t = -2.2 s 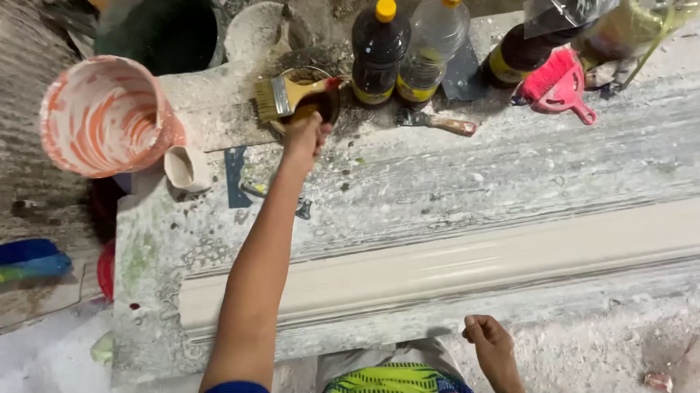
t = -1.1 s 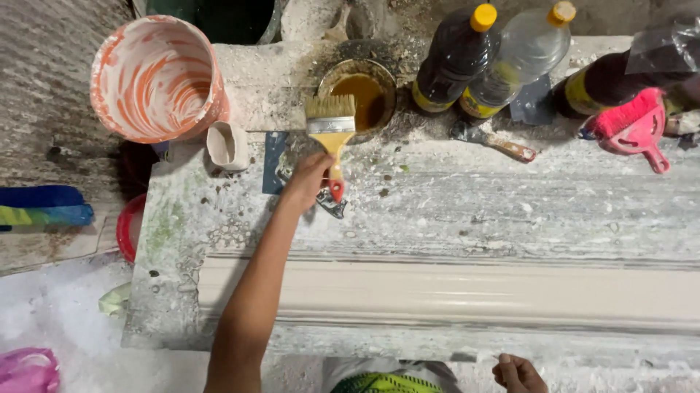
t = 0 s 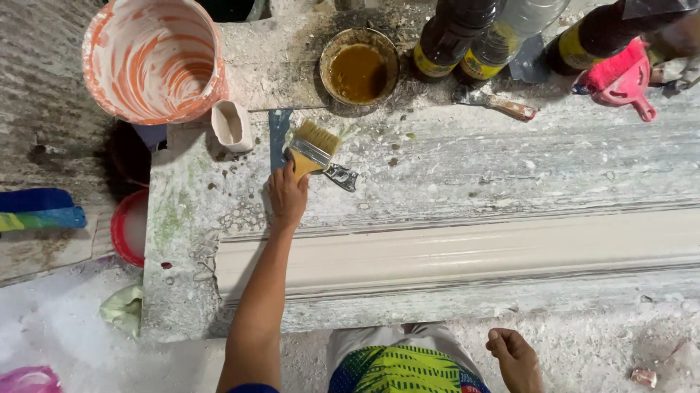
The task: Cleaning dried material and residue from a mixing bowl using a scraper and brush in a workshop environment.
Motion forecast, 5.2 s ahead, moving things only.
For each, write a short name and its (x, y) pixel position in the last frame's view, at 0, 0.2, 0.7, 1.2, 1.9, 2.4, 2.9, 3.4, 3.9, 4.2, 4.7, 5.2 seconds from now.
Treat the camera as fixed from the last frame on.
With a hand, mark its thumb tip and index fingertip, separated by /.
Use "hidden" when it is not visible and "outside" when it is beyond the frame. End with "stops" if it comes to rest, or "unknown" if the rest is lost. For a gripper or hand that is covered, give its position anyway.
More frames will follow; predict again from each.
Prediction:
crusty mixing bowl: (359, 68) (359, 68) (359, 68) (359, 68) (359, 68) (355, 69) (370, 92) (416, 161) stops
wooden-handled metal scraper: (494, 103) (494, 103) (494, 103) (494, 103) (494, 103) (494, 103) (494, 103) (494, 103) (490, 100) (494, 106) (507, 165) (500, 181)
left hand: (309, 177)/(292, 162) (308, 179)/(285, 162) (303, 185)/(281, 166) (300, 190)/(288, 175) (305, 77)/(287, 65) (305, 58)/(302, 58) (318, 82)/(319, 85) (368, 164)/(358, 159) (376, 189)/(350, 179) (374, 196)/(347, 185) (391, 193)/(354, 173) (406, 196)/(359, 162)
right hand: (494, 333)/(491, 334) (500, 324)/(498, 326) (520, 299)/(518, 303) (510, 305)/(508, 308) (418, 114)/(410, 125) (401, 62)/(400, 64) (425, 81)/(408, 94) (471, 150)/(450, 161) (496, 116)/(499, 103) (502, 115)/(506, 112) (505, 171)/(505, 167) (511, 190)/(504, 175)

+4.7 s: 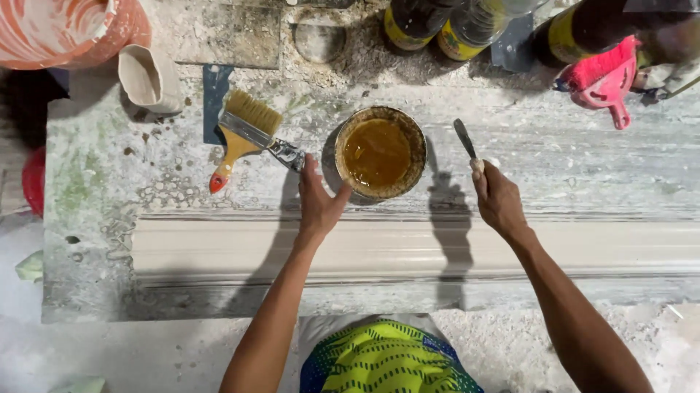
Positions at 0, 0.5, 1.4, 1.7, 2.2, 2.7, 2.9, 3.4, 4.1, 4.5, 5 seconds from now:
wooden-handled metal scraper: (476, 163) (464, 184) (420, 191) (408, 190) (411, 198) (382, 194) (398, 208) (373, 199) (343, 197) (375, 160) (383, 129)
left hand: (346, 180)/(306, 152) (361, 186)/(311, 141) (328, 182)/(336, 176) (329, 181)/(341, 177) (325, 181)/(340, 176) (322, 179)/(342, 176) (313, 170)/(330, 167) (310, 155)/(328, 158) (310, 136)/(330, 146) (328, 145)/(330, 145) (339, 162)/(332, 146)
right hand: (473, 169)/(474, 163) (474, 195)/(470, 176) (436, 195)/(422, 188) (422, 195)/(403, 182) (418, 206)/(415, 194) (390, 198)/(391, 192) (403, 212)/(401, 203) (374, 204)/(376, 199) (343, 206)/(347, 198) (375, 166)/(374, 164) (398, 133)/(394, 122)

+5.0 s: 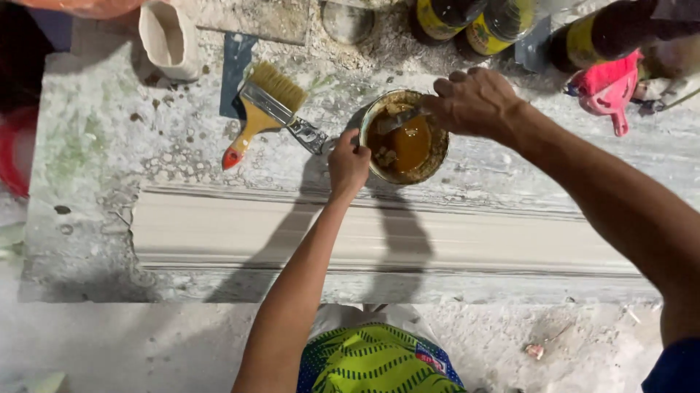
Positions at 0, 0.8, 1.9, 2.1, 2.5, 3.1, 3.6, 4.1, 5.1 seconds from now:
crusty mixing bowl: (405, 136) (406, 133) (410, 134) (411, 134) (418, 140) (421, 143) (423, 149) (426, 149) (431, 146)
wooden-handled metal scraper: (418, 111) (418, 83) (449, 90) (455, 94) (464, 111) (477, 129) (485, 167) (478, 159) (482, 172)
left hand: (362, 145)/(355, 129) (368, 140)/(361, 120) (372, 135)/(365, 116) (373, 135)/(366, 116) (381, 138)/(374, 121) (386, 142)/(379, 125) (388, 146)/(381, 130) (389, 151)/(382, 134) (395, 155)/(386, 138)
right hand: (434, 116)/(429, 106) (433, 84)/(427, 72) (462, 93)/(468, 86) (468, 100)/(473, 91) (477, 117)/(490, 117) (485, 141)/(493, 135) (489, 167)/(500, 176) (488, 160)/(496, 160) (488, 181)/(495, 182)

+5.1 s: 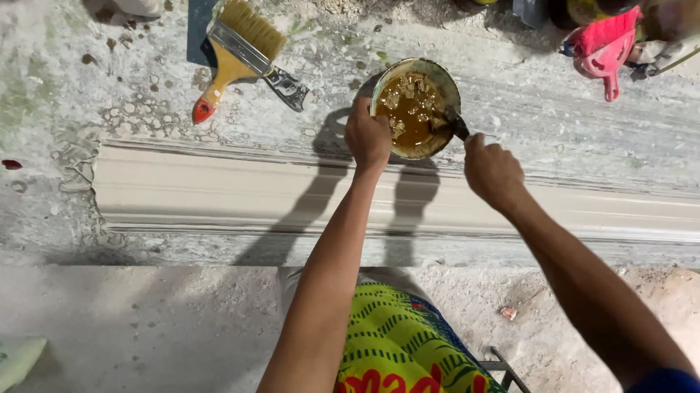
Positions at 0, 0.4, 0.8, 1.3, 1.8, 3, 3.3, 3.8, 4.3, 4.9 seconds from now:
wooden-handled metal scraper: (467, 138) (457, 158) (482, 120) (464, 136) (475, 129) (455, 155) (424, 150) (463, 144) (466, 135) (464, 119)
right hand: (472, 146)/(479, 149) (461, 164)/(459, 175) (493, 122)/(492, 121) (475, 141)/(462, 132) (486, 136)/(471, 127) (459, 159)/(455, 156) (427, 158)/(421, 152) (474, 151)/(475, 148) (482, 142)/(482, 140) (477, 138)/(478, 126)

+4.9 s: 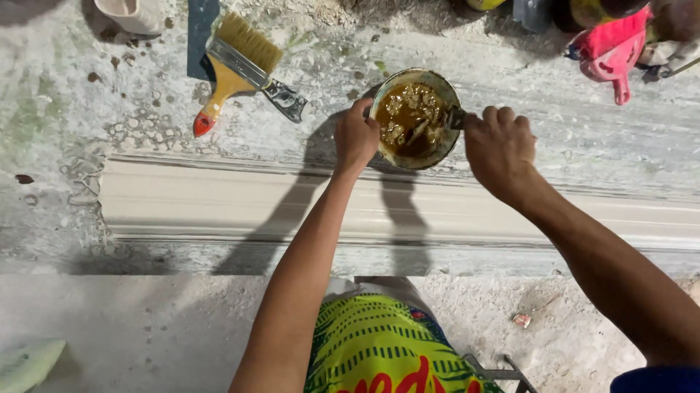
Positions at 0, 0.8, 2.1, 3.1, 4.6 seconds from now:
wooden-handled metal scraper: (465, 120) (478, 138) (472, 92) (430, 76) (488, 199)
right hand: (478, 140)/(480, 127) (484, 139)/(491, 153) (478, 95)/(482, 107) (434, 82)/(437, 74) (495, 199)/(484, 203)

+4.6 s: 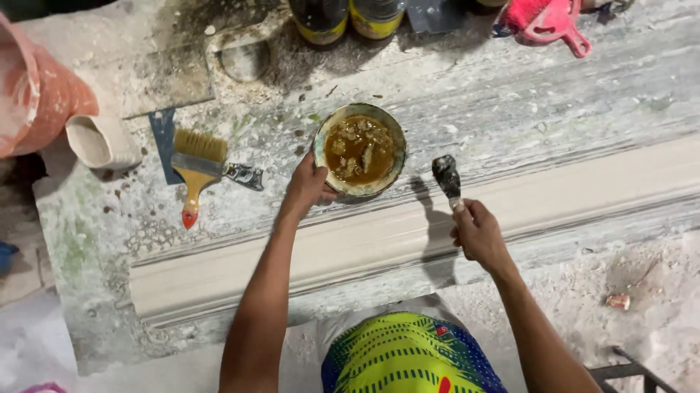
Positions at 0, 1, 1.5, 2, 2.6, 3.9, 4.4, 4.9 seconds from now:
crusty mixing bowl: (360, 150) (595, 149) outside outside outside outside outside outside
wooden-handled metal scraper: (456, 203) (618, 366) outside outside outside outside outside outside
left hand: (325, 167)/(324, 150) (560, 159)/(557, 152) outside outside outside outside outside outside
right hand: (459, 202)/(457, 207) (624, 372)/(603, 364) outside outside outside outside outside outside

